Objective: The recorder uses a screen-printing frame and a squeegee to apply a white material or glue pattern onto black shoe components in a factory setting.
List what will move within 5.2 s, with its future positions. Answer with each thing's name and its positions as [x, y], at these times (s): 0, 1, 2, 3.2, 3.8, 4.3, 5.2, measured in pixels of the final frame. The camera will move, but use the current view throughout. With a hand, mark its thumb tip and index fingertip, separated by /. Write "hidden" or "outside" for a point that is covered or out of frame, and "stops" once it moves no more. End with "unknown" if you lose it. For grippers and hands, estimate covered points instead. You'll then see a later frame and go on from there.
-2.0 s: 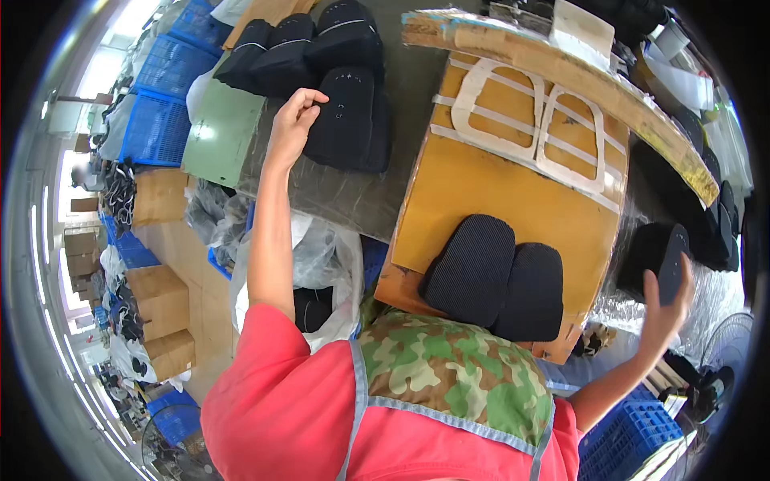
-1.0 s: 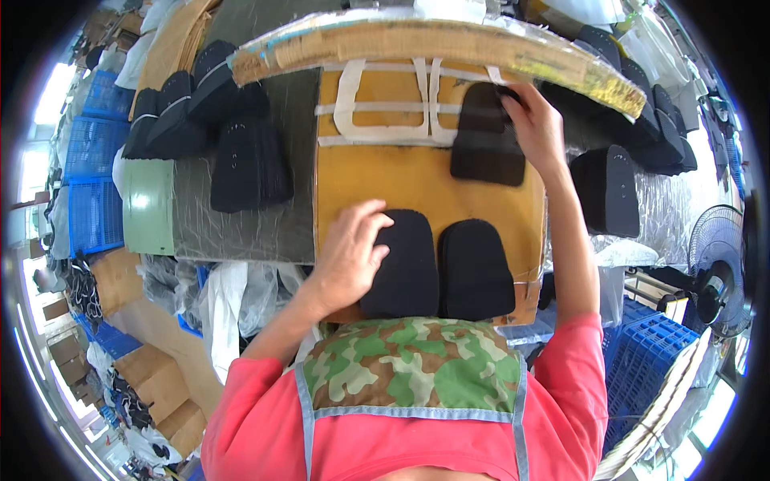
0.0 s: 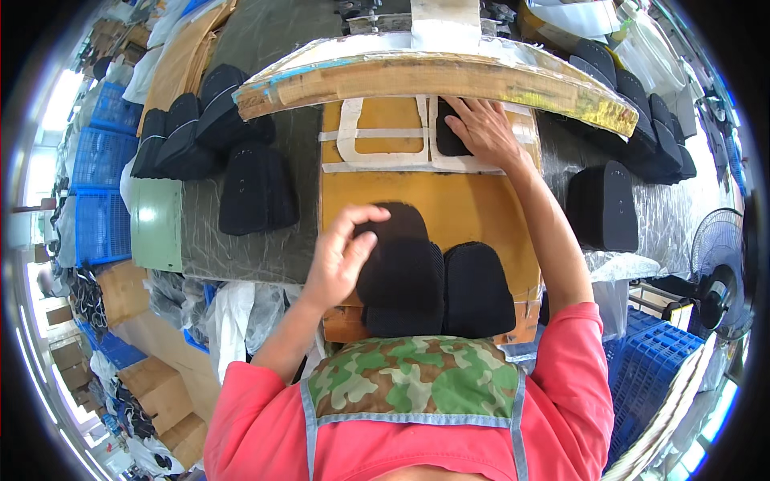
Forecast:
wooden screen-printing frame: [440, 66] [440, 66] [440, 66] [441, 62] [420, 112] [397, 111] [380, 111]
flat squeegee: [445, 22] [445, 22] [445, 22] [445, 22] [445, 22] [457, 103] [396, 134]
black mesh shoe piece: [392, 253] [394, 124] stops
left hand: [369, 234]/[377, 214] [407, 112]/[395, 82] [403, 110]/[391, 84] [277, 95]/[278, 75] [338, 176]/[340, 173] [333, 182]/[334, 177] [332, 184]/[333, 180]
right hand: [445, 122]/[447, 91] [451, 116]/[462, 91] [451, 114]/[462, 90] [468, 115]/[472, 96] [472, 65]/[463, 33] [496, 101]/[488, 91] [431, 123]/[415, 115]

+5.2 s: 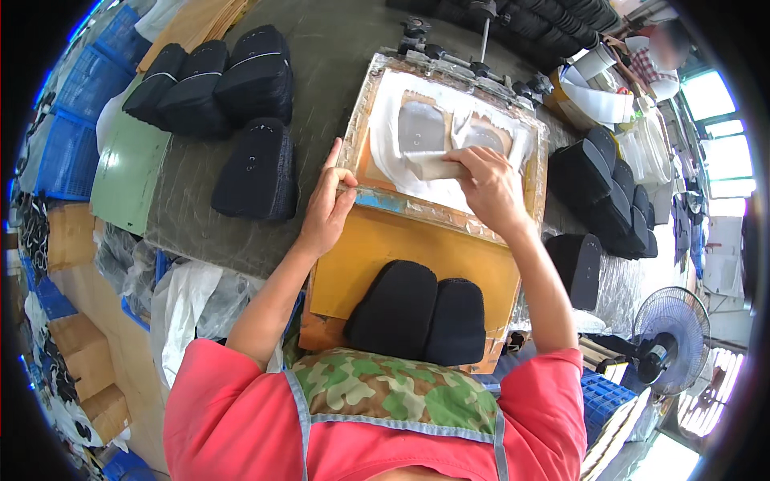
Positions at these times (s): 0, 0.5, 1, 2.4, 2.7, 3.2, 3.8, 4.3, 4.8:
wooden screen-printing frame: [448, 144] [477, 143] [518, 126] [504, 119] stops
flat squeegee: [436, 165] [516, 84] stops
black mesh shoe piece: hidden hidden [490, 177] [593, 276] stops
black mesh shoe piece: [433, 153] [433, 153] [433, 153] [251, 162] [263, 161] stops
black mesh shoe piece: [457, 321] [457, 321] [457, 321] [457, 321] [457, 321] [464, 317] [494, 185] [485, 177] [484, 177]
black mesh shoe piece: [393, 308] [393, 308] [393, 308] [393, 308] [393, 308] [393, 308] [393, 308] [392, 308] [390, 272]
left hand: [351, 189]/[352, 184] [344, 140]/[355, 125] [335, 86]/[352, 69] [220, 161]/[223, 147] [232, 154]/[239, 142] [225, 165]/[230, 144] [384, 296]/[403, 262] [380, 298]/[396, 288] [368, 252]/[379, 226]
right hand: [464, 164]/[454, 152] [577, 122]/[577, 90] [512, 176]/[520, 168] [580, 282]/[591, 263] [461, 309]/[469, 275] [492, 282]/[492, 273] [513, 146]/[520, 137] [470, 173]/[496, 149] [457, 161]/[485, 133]

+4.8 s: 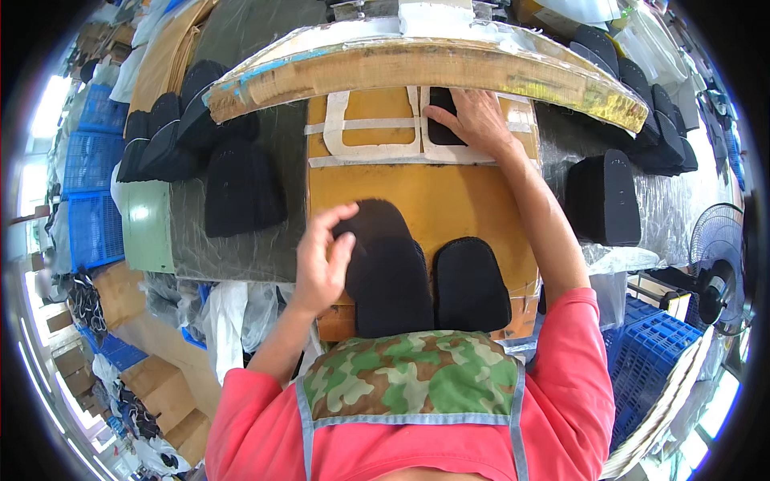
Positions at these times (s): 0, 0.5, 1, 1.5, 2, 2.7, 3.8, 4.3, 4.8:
wooden screen-printing frame: [431, 54] [431, 54] [431, 54] [431, 54] [431, 54] [431, 54] [420, 97] [420, 104] [420, 104]
flat squeegee: [436, 14] [436, 14] [436, 14] [436, 14] [436, 14] [436, 14] [436, 14] [437, 46] [473, 59]
black mesh shoe piece: [379, 250] [366, 128] [386, 115] [382, 114] [386, 113] [382, 112] hidden hidden hidden
left hand: [347, 237]/[347, 208] [342, 99]/[345, 85] [398, 100]/[386, 70] [401, 103]/[390, 71] [387, 99]/[379, 70] [398, 98]/[373, 67] [261, 172]/[279, 140] [322, 184]/[326, 180] [324, 182]/[328, 179]
right hand: [426, 111]/[446, 72] [427, 114]/[438, 76] [433, 108]/[446, 72] [425, 128]/[446, 73] [447, 102]/[460, 72] [443, 104]/[454, 73] [480, 220]/[468, 205] [462, 50]/[453, 36] [489, 75]/[481, 67]

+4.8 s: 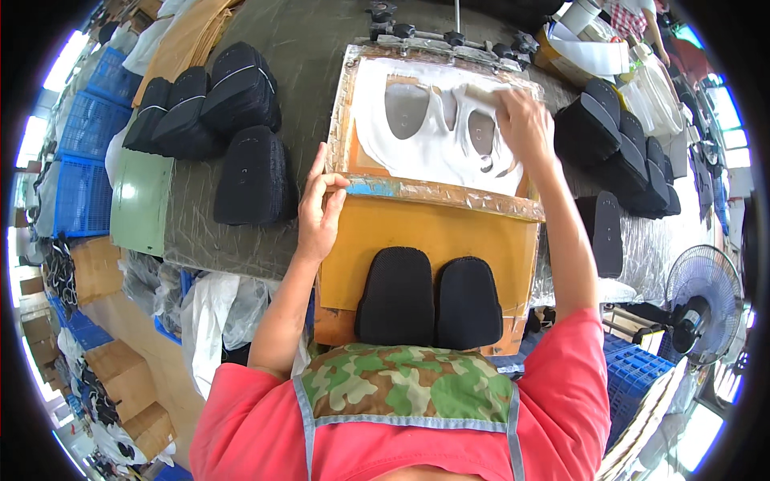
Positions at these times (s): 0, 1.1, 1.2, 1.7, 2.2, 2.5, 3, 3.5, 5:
wooden screen-printing frame: [438, 130] [446, 125] [453, 114] [457, 82] stops
flat squeegee: [491, 96] [471, 61] [470, 42] stops
black mesh shoe piece: hidden hidden hidden [470, 145] [521, 184] [610, 235] [601, 226] stops
black mesh shoe piece: hidden hidden hidden [397, 135] [397, 135] [399, 133] [213, 198] [244, 187] [244, 181]
black mesh shoe piece: [468, 302] [468, 302] [468, 302] [468, 302] [468, 302] [468, 302] [468, 302] [468, 302] [470, 284]
left hand: [337, 190]/[340, 187] [321, 185]/[326, 172] [305, 162]/[308, 139] [296, 119]/[306, 101] [358, 123]/[357, 107] [358, 121]/[357, 109] [182, 207]/[175, 193] [218, 186]/[220, 172] [380, 285]/[391, 247]
right hand: [501, 111]/[495, 103] [494, 42]/[491, 23] [525, 41]/[519, 15] [494, 144]/[495, 129] [542, 181]/[547, 162] [623, 231]/[630, 214] [619, 225]/[623, 208] [594, 232]/[627, 208] [483, 243]/[487, 230]

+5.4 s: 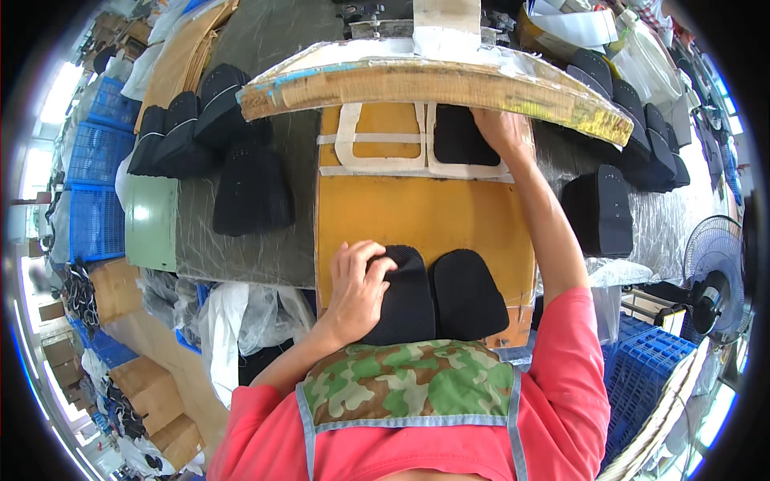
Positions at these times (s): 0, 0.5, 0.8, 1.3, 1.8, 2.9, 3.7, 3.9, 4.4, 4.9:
wooden screen-printing frame: [440, 70] [440, 70] [440, 70] [440, 70] [440, 70] [440, 70] [440, 70] [440, 70] [424, 77] [422, 113]
flat squeegee: [446, 28] [446, 28] [446, 28] [446, 28] [446, 28] [446, 28] [446, 28] [446, 28] [446, 28] [448, 55]
black mesh shoe piece: [397, 295] [396, 288] [368, 206] [388, 126] [391, 127] [391, 130] stops
left hand: [382, 286]/[392, 267] [378, 267]/[394, 255] [337, 200]/[343, 177] [378, 111]/[377, 88] [390, 116]/[383, 92] [399, 119]/[392, 94] [378, 110]/[384, 93] [377, 110]/[380, 91] [234, 127]/[268, 87] [332, 188]/[334, 186]
right hand: [470, 94]/[476, 80] [443, 118]/[452, 93] [432, 144]/[448, 93] [429, 151]/[451, 91] [430, 149]/[450, 91] [445, 125]/[459, 100] [449, 121]/[460, 95] [450, 119]/[458, 98] [469, 203]/[460, 185] [461, 66]/[453, 48]

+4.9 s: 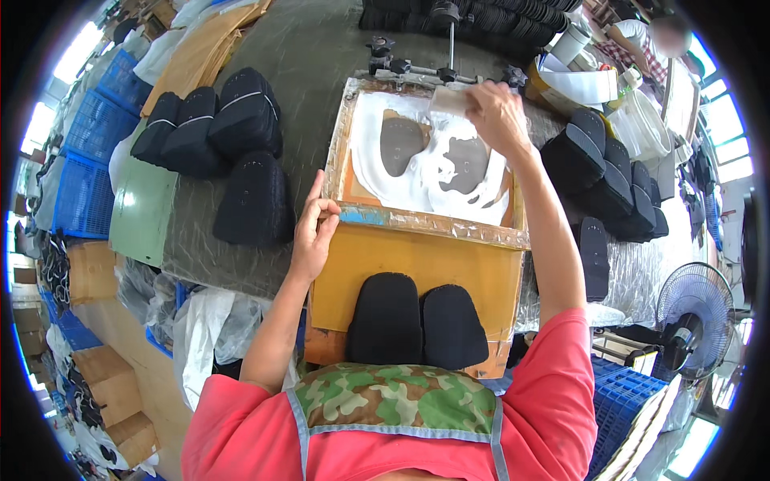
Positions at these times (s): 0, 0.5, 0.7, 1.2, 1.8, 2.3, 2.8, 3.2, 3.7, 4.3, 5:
wooden screen-printing frame: [430, 158] [428, 157] [415, 153] [411, 152] [430, 144] [454, 117] stops
flat squeegee: [457, 102] [482, 116] [451, 171] [387, 150] [460, 75] [460, 75] [460, 75] [460, 75] [460, 75] hidden hidden
black mesh shoe piece: hidden hidden hidden hidden hidden [462, 179] [550, 235] [586, 255] [584, 257] stops
black mesh shoe piece: [391, 168] [391, 168] [391, 168] [391, 168] [391, 168] [391, 168] [391, 168] [367, 168] [206, 209] [247, 204] [247, 204]
left hand: [333, 216]/[335, 213] [335, 213]/[337, 210] [326, 218]/[330, 216] [330, 218]/[333, 215] [298, 176]/[309, 159] [314, 143]/[320, 133] [354, 148]/[356, 135] [326, 158]/[326, 149] [181, 213]/[181, 202] [219, 196]/[224, 185] [374, 312]/[387, 276]
right hand: [467, 115]/[463, 97] [494, 125]/[488, 118] [461, 175]/[460, 162] [416, 148]/[407, 141] [525, 109]/[511, 79] [477, 172]/[488, 166] [567, 234]/[575, 212] [602, 259]/[609, 242] [580, 236]/[592, 208] [481, 306]/[487, 253] [456, 313]/[454, 288]

